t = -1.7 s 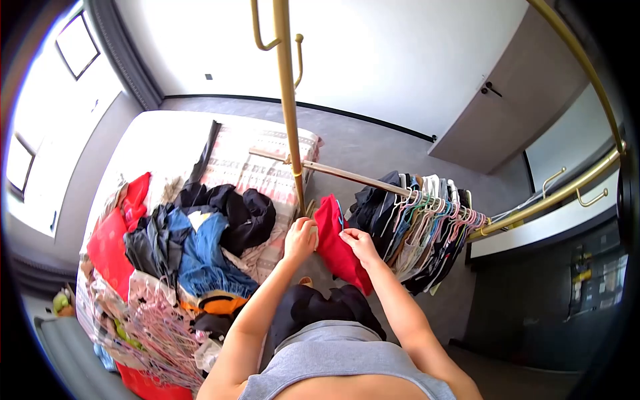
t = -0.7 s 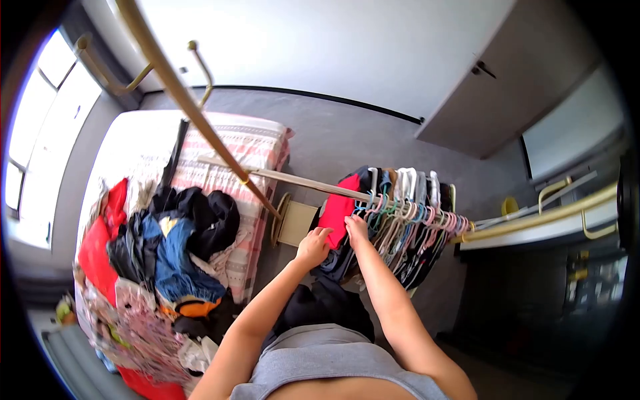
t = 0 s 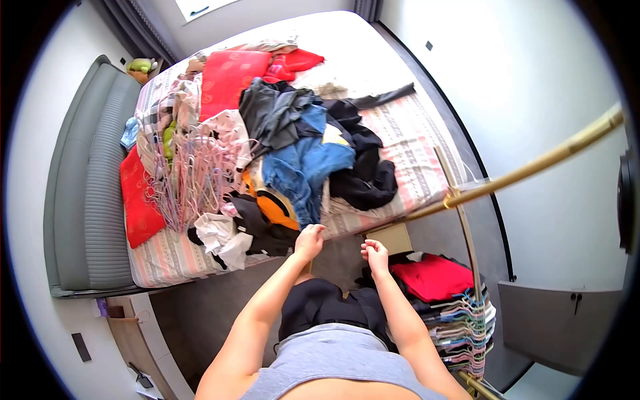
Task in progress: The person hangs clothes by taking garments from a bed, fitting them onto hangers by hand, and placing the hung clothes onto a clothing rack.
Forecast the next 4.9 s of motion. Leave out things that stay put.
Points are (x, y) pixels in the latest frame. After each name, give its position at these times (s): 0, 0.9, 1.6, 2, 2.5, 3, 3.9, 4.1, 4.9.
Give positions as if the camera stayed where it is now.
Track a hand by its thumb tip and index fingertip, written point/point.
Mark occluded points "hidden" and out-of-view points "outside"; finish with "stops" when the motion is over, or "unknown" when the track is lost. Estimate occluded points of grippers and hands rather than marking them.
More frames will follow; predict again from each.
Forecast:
blue denim garment: (303, 170) (308, 168) (280, 199) (234, 230) (171, 245) (162, 252) (176, 241) (176, 243) (182, 250)
left hand: (319, 236)/(323, 229) (270, 183)/(272, 172) (236, 229)/(229, 235) (162, 245)/(156, 249) (131, 249)/(129, 244) (134, 246)/(136, 245) (147, 219)/(147, 219) (146, 222)/(146, 223) (152, 230)/(151, 230)
right hand: (367, 247)/(365, 241) (315, 236)/(312, 234) (312, 255)/(324, 241) (229, 244)/(230, 233) (176, 225)/(175, 225) (188, 208)/(192, 211) (195, 165)/(196, 174) (217, 176)/(216, 178) (192, 175)/(194, 178)

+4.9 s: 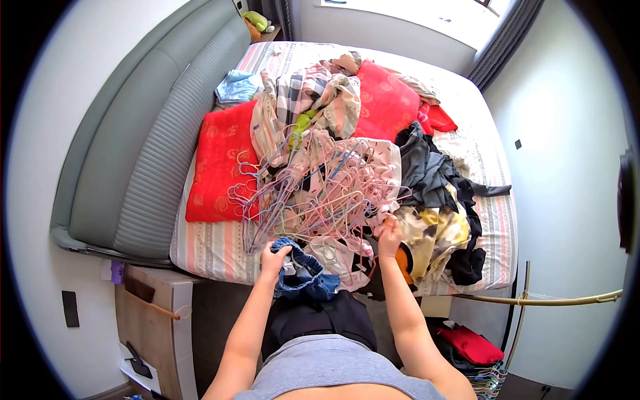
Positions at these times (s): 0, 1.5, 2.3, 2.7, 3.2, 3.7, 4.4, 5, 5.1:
blue denim garment: (303, 275) (321, 301) (395, 318) (393, 324) (402, 326) (407, 327) (400, 328) (417, 336) (424, 335)
salmon pink hanger: (362, 235) (403, 371) (436, 382) (438, 383) (450, 386) (472, 383) (452, 377) (467, 384) (472, 382)
left hand: (289, 247)/(283, 244) (348, 324)/(331, 315) (427, 348)/(424, 338) (434, 351)/(434, 342) (437, 378)/(447, 370) (448, 370)/(450, 367) (426, 363)/(429, 361) (459, 346)/(460, 342) (465, 338)/(470, 332)
right hand: (391, 217)/(384, 217) (416, 368)/(413, 362) (440, 373)/(438, 369) (435, 372)/(432, 369) (450, 376)/(446, 377) (446, 374)/(453, 369) (444, 378)/(450, 376) (453, 392)/(455, 393) (464, 390)/(466, 390)

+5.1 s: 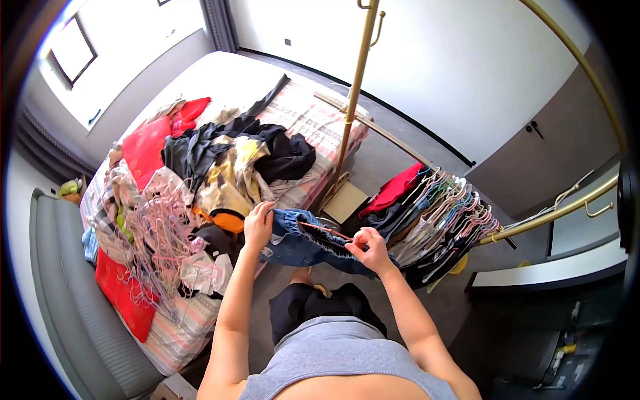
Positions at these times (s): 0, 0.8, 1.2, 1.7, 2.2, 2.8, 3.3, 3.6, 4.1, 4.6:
blue denim garment: (305, 240) (344, 192) (373, 190) (385, 189) (387, 195) stops
salmon pink hanger: (328, 233) (379, 156) (392, 152) (412, 180) (418, 179) hidden hidden hidden hidden hidden
yellow patterned shirt: (233, 178) (233, 178) (233, 178) (233, 178) (233, 178) (233, 178) (232, 180) (224, 169) (247, 193) (227, 307)
left hand: (272, 213)/(273, 204) (339, 163)/(339, 149) (377, 164)/(379, 158) (401, 187)/(403, 180) (375, 197)/(373, 193) (236, 216)/(234, 211) (213, 199)/(212, 198) (223, 184)/(224, 186) (221, 214)/(214, 217) (190, 330)/(190, 325)
right hand: (347, 246)/(355, 243) (378, 177)/(374, 177) (385, 166)/(385, 162) (403, 185)/(403, 184) (381, 189)/(381, 202) (285, 191)/(289, 200) (256, 203)/(261, 207) (229, 198)/(230, 180) (256, 208)/(248, 208) (202, 278)/(206, 288)

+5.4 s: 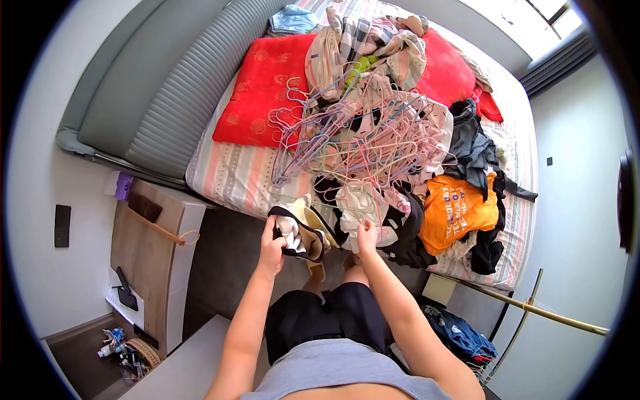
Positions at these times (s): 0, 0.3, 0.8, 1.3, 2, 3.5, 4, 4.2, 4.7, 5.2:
yellow patterned shirt: (298, 235) (303, 227) (318, 226) (328, 229) (314, 230) (369, 303) (386, 307) stops
light pink hanger: (375, 195) (380, 202) (417, 198) (458, 193) (352, 210) (433, 344) (451, 350) (454, 353) (447, 346) (433, 341)
left hand: (285, 242)/(282, 211) (290, 232)/(288, 204) (315, 222)/(317, 196) (338, 221)/(343, 197) (355, 235)/(356, 230) (430, 359)/(444, 349) (440, 360)/(437, 359) (441, 358)/(439, 356) (424, 347)/(427, 343) (405, 353)/(406, 352)
right hand: (358, 224)/(364, 220) (372, 232)/(375, 231) (428, 226)/(425, 226) (452, 234)/(445, 231) (361, 251)/(371, 232) (444, 342)/(434, 340) (466, 350)/(451, 352) (462, 358)/(457, 356) (411, 361)/(417, 355) (441, 352)/(445, 351)

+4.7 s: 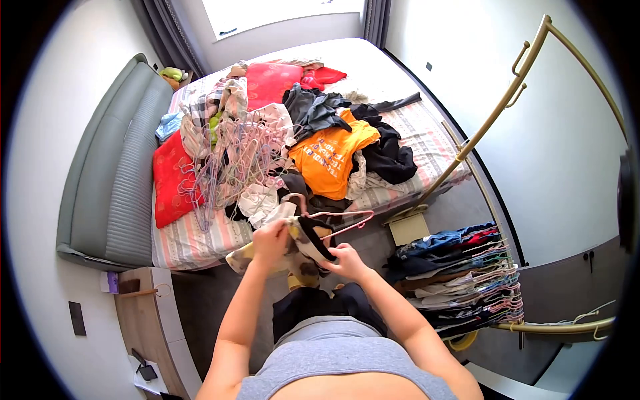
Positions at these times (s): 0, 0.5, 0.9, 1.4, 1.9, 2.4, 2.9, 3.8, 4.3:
yellow patterned shirt: (295, 250) (304, 251) (310, 254) (324, 254) (357, 245) (407, 232) (441, 219) (454, 234) (454, 234)
light pink hanger: (318, 218) (312, 227) (315, 232) (336, 236) (377, 234) (438, 204) (474, 206) (482, 221) hidden
left hand: (285, 227)/(285, 223) (271, 241)/(272, 239) (282, 247)/(281, 242) (281, 232)/(279, 230) (343, 228)/(348, 220) (422, 219)/(428, 216) (457, 206)/(461, 207) (440, 212)/(441, 212) (323, 172)/(321, 172)
right hand: (324, 264)/(328, 256) (356, 241)/(361, 237) (369, 243)/(368, 237) (354, 245)/(354, 241) (387, 244)/(382, 245) (438, 214)/(437, 209) (468, 207)/(471, 205) (458, 217)/(460, 213) (391, 173)/(388, 170)

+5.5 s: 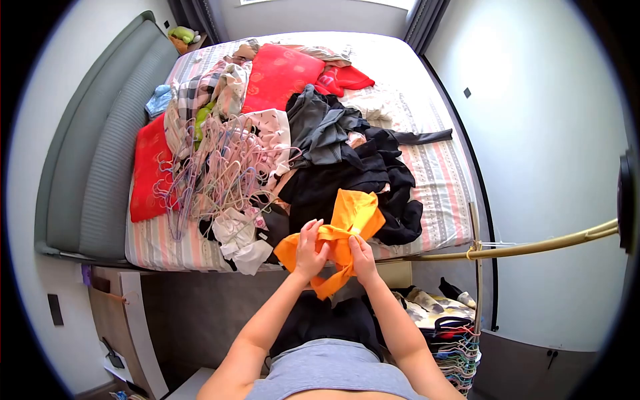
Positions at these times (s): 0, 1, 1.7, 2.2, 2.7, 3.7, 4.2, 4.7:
orange printed T-shirt: (335, 240) (216, 269) (198, 253) (202, 250) (216, 257) (279, 284) (306, 297) (293, 272)
pale green hanger: hidden (198, 235) (215, 216) (219, 208) (230, 233) (317, 293) (333, 297) (303, 263)
left hand: (325, 240)/(322, 225) (164, 279)/(162, 268) (168, 257)/(165, 249) (169, 250)/(168, 243) (183, 244)/(183, 229) (274, 305)/(274, 295) (308, 306)/(305, 298) (259, 265)/(260, 264)
right hand: (353, 237)/(342, 238) (210, 254)/(205, 250) (209, 220)/(214, 218) (222, 206)/(221, 221) (235, 243)/(239, 242) (316, 285)/(318, 299) (344, 317)/(354, 311) (322, 309)/(329, 305)

